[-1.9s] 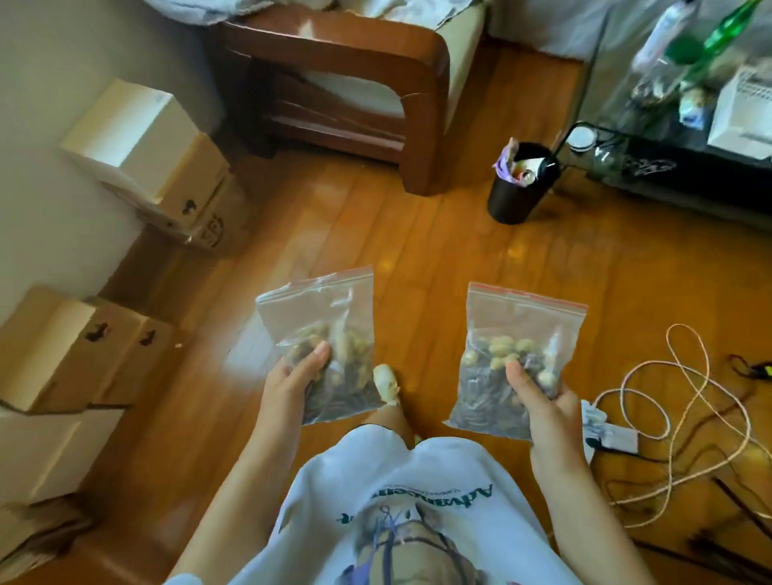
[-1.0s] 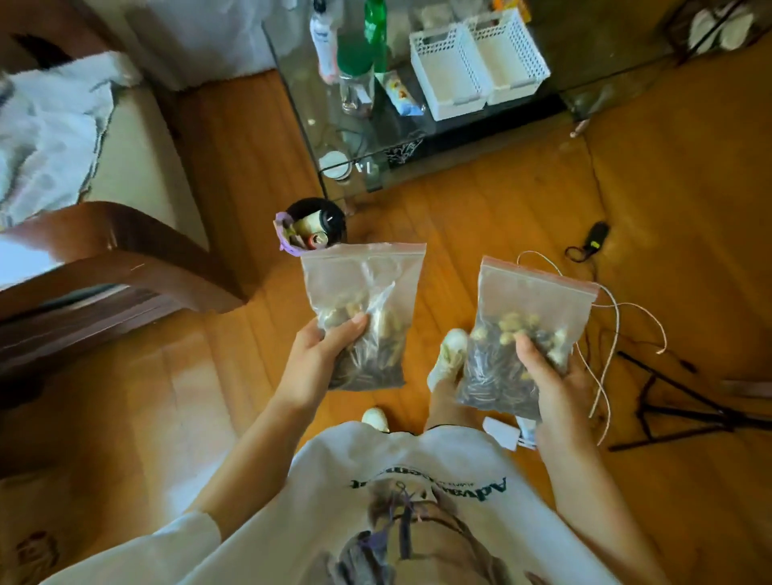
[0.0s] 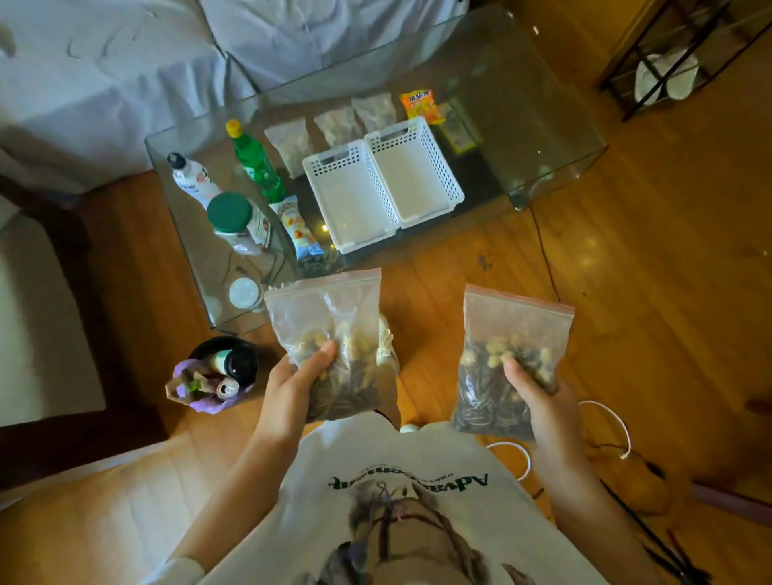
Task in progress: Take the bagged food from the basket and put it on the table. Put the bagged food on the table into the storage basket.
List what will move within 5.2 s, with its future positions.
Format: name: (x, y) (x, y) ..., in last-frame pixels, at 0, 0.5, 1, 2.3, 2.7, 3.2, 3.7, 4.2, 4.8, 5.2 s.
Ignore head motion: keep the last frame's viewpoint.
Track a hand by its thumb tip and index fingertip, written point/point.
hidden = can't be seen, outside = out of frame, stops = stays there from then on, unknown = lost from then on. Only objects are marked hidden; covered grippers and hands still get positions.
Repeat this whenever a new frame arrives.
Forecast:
clear zip bag of nuts and seeds: (332, 345) (358, 123) (364, 68) (402, 133) (401, 139) (397, 142) (406, 133) (395, 129) (387, 127) (387, 125)
clear zip bag of nuts and seeds: (510, 365) (469, 162) (478, 76) (420, 135) (420, 146) (419, 157) (409, 164) (385, 161) (388, 159) (395, 155)
left hand: (332, 344)/(346, 346) (356, 118)/(365, 125) (370, 56)/(370, 70) (402, 136)/(400, 134) (400, 140)/(406, 141) (392, 139)/(396, 151) (396, 121)/(398, 125) (383, 118)/(383, 122) (376, 112)/(377, 115) (347, 110)/(344, 108)
right hand: (502, 362)/(504, 348) (453, 140)/(461, 130) (465, 45)/(471, 50) (418, 121)/(419, 117) (425, 130)/(423, 132) (420, 136)/(420, 140) (419, 147)/(416, 142) (388, 136)/(385, 137) (394, 130)/(387, 124) (377, 105)/(371, 100)

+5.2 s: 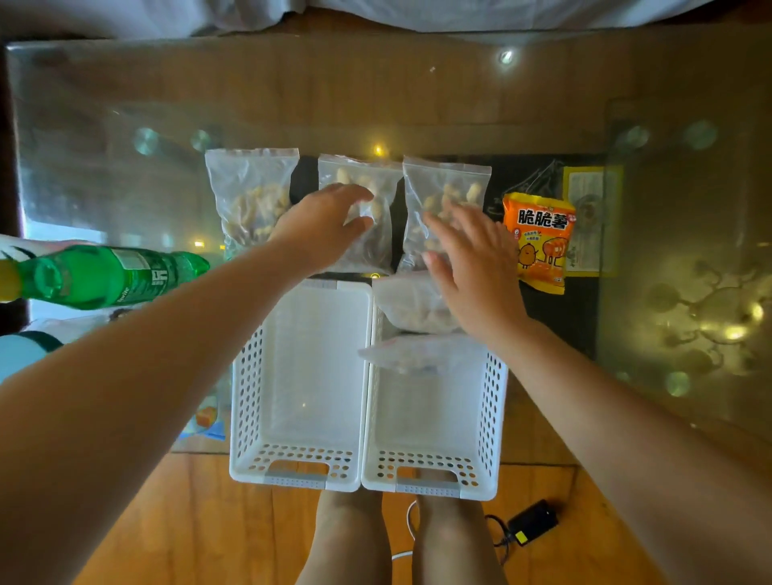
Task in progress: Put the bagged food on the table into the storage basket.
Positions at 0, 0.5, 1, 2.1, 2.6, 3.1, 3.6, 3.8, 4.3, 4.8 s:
clear zip bag of nuts and seeds: (365, 210) (358, 216) (352, 224) (386, 218) (351, 218) (377, 455) (446, 485) (437, 468) (420, 449) (425, 432)
clear zip bag of nuts and seeds: (439, 207) (438, 225) (437, 244) (425, 222) (491, 213) (627, 461) (452, 486) (414, 459) (402, 393) (402, 393)
left hand: (366, 215)/(370, 190) (334, 163)/(364, 137) (358, 211)/(355, 196) (376, 219)/(365, 252) (320, 193)/(320, 214) (316, 532)/(348, 474) (410, 485)/(434, 479) (407, 476)/(428, 466) (399, 432)/(398, 426) (278, 391)/(264, 349)
right hand: (429, 248)/(428, 214) (443, 171)/(441, 151) (431, 229)/(440, 220) (424, 217)/(425, 233) (524, 207)/(519, 222) (713, 481)/(693, 476) (476, 487)/(471, 490) (431, 456)/(437, 473) (439, 414)/(437, 386) (395, 423)/(396, 376)

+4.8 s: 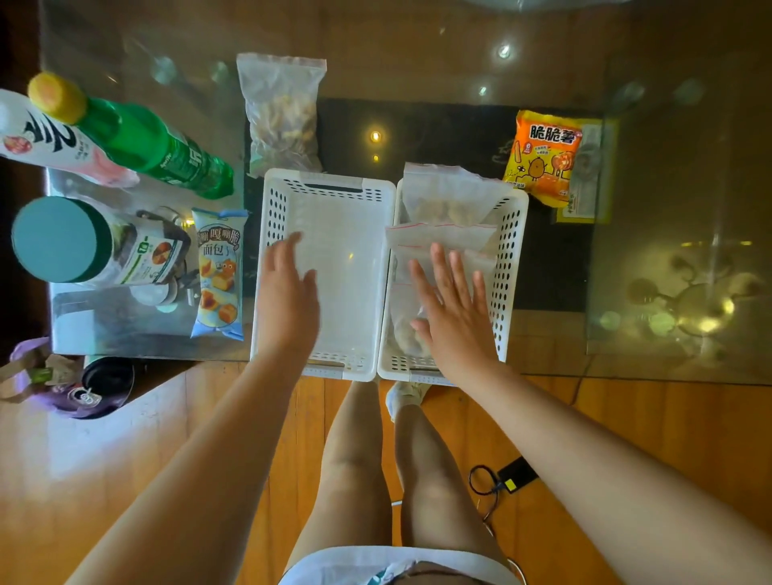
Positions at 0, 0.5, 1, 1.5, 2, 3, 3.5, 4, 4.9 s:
clear zip bag of nuts and seeds: (282, 115) (282, 115) (282, 115) (289, 126) (288, 105) (557, 305) (589, 305) (595, 305) (531, 289)
left hand: (307, 269)/(295, 229) (256, 316)/(262, 292) (272, 274)/(273, 270) (273, 260)/(276, 243) (275, 261)/(252, 232) (477, 312)/(495, 290) (491, 315)/(482, 290) (477, 310)/(471, 287) (460, 314)/(457, 298)
right hand: (413, 313)/(420, 256) (401, 310)/(418, 222) (282, 136)/(276, 104) (279, 89)/(277, 47) (282, 99)/(301, 104) (556, 313)/(556, 317) (625, 300)/(616, 307) (619, 297)/(613, 313) (540, 295)/(535, 278)

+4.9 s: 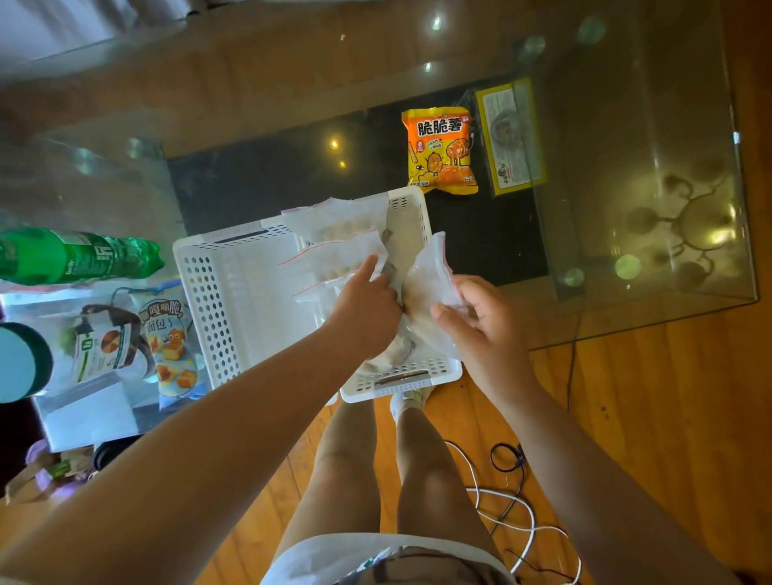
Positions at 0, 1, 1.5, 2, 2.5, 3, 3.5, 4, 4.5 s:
clear zip bag of nuts and seeds: (432, 296) (417, 278) (436, 291) stops
orange snack packet: (439, 150) (439, 150) (439, 150) (435, 147) (290, 126) (238, 346) (262, 344) (269, 328) (273, 330)
light blue snack packet: (171, 343) (171, 343) (171, 343) (171, 343) (163, 316) (192, 326) (179, 356) (247, 314) (260, 311)
left hand: (393, 327)/(391, 310) (399, 323)/(395, 305) (400, 316)/(399, 298) (406, 296)/(420, 281) (169, 352)/(168, 330) (184, 361)/(164, 350) (158, 401)/(137, 386) (235, 363)/(205, 331) (256, 356)/(220, 319)
right hand: (434, 304)/(431, 285) (417, 287)/(410, 256) (446, 175)/(480, 137) (431, 150)/(461, 137) (295, 144)/(325, 104) (246, 354)/(268, 325) (265, 353)/(292, 322) (282, 341)/(304, 299) (285, 340)/(307, 300)

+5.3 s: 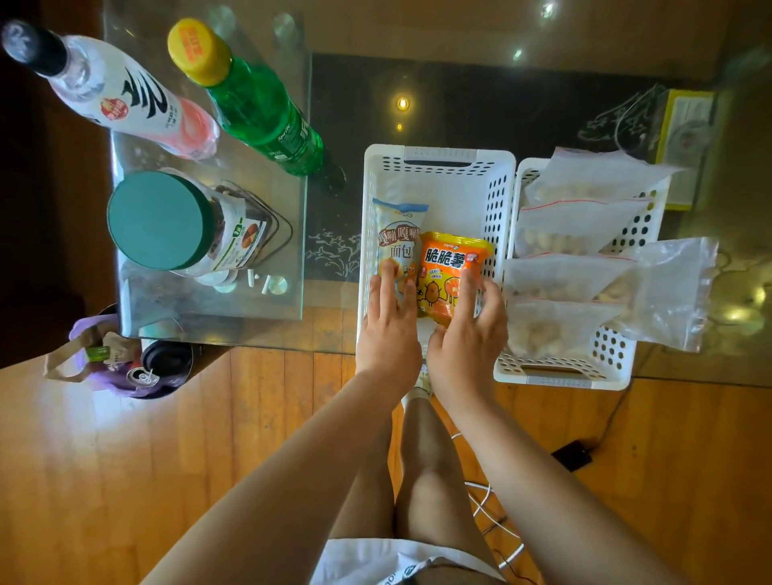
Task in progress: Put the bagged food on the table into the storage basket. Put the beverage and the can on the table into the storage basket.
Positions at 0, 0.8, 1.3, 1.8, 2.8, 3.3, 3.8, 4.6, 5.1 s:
orange snack packet: (451, 276) (436, 272) (444, 277) (442, 277) (261, 260) stops
light blue snack packet: (398, 253) (387, 252) (384, 290) stops
clear jar with green lid: (187, 226) (187, 226) (187, 226) (187, 226) (189, 229) (270, 276) (292, 299) (272, 302) (272, 302)
green soda bottle with yellow cap: (253, 105) (253, 105) (253, 105) (253, 105) (253, 105) (272, 131) (313, 178) (311, 187) (311, 187)
white and pink bottle with black cap: (117, 93) (117, 93) (117, 93) (117, 93) (117, 93) (117, 93) (117, 93) (117, 93) (134, 104)
left hand: (409, 324)/(404, 268) (387, 330)/(393, 272) (362, 305)/(355, 246) (370, 307)/(356, 245) (168, 231)/(144, 207) (252, 284)/(257, 230) (277, 305)/(290, 250) (107, 143)/outside (87, 78)/(78, 48)
right hand: (443, 322)/(468, 270) (438, 314)/(448, 265) (439, 309)/(462, 256) (437, 305)/(466, 252) (209, 124)/(232, 17) (224, 134)/(226, 82) (283, 179)/(291, 133) (277, 192)/(295, 143) (280, 188)/(303, 142)

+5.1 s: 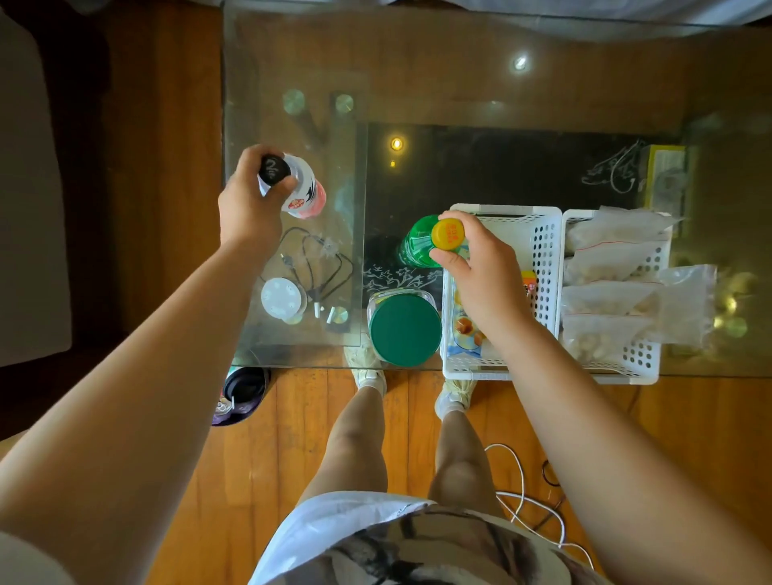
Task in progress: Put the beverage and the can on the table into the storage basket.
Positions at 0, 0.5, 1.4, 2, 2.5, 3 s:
clear jar with green lid: (404, 326) (404, 326) (404, 326) (404, 326) (403, 314) (406, 309)
white and pink bottle with black cap: (293, 185) (359, 233) (387, 244) stops
left hand: (285, 174)/(275, 152) (362, 241)/(358, 210) (394, 254)/(389, 222) (385, 281)/(335, 244) (392, 330)/(384, 315) (393, 322)/(387, 301)
right hand: (431, 245)/(441, 213) (432, 249)/(446, 218) (433, 253)/(445, 222) (425, 287)/(460, 246) (417, 313)/(427, 306) (427, 252)/(437, 224)

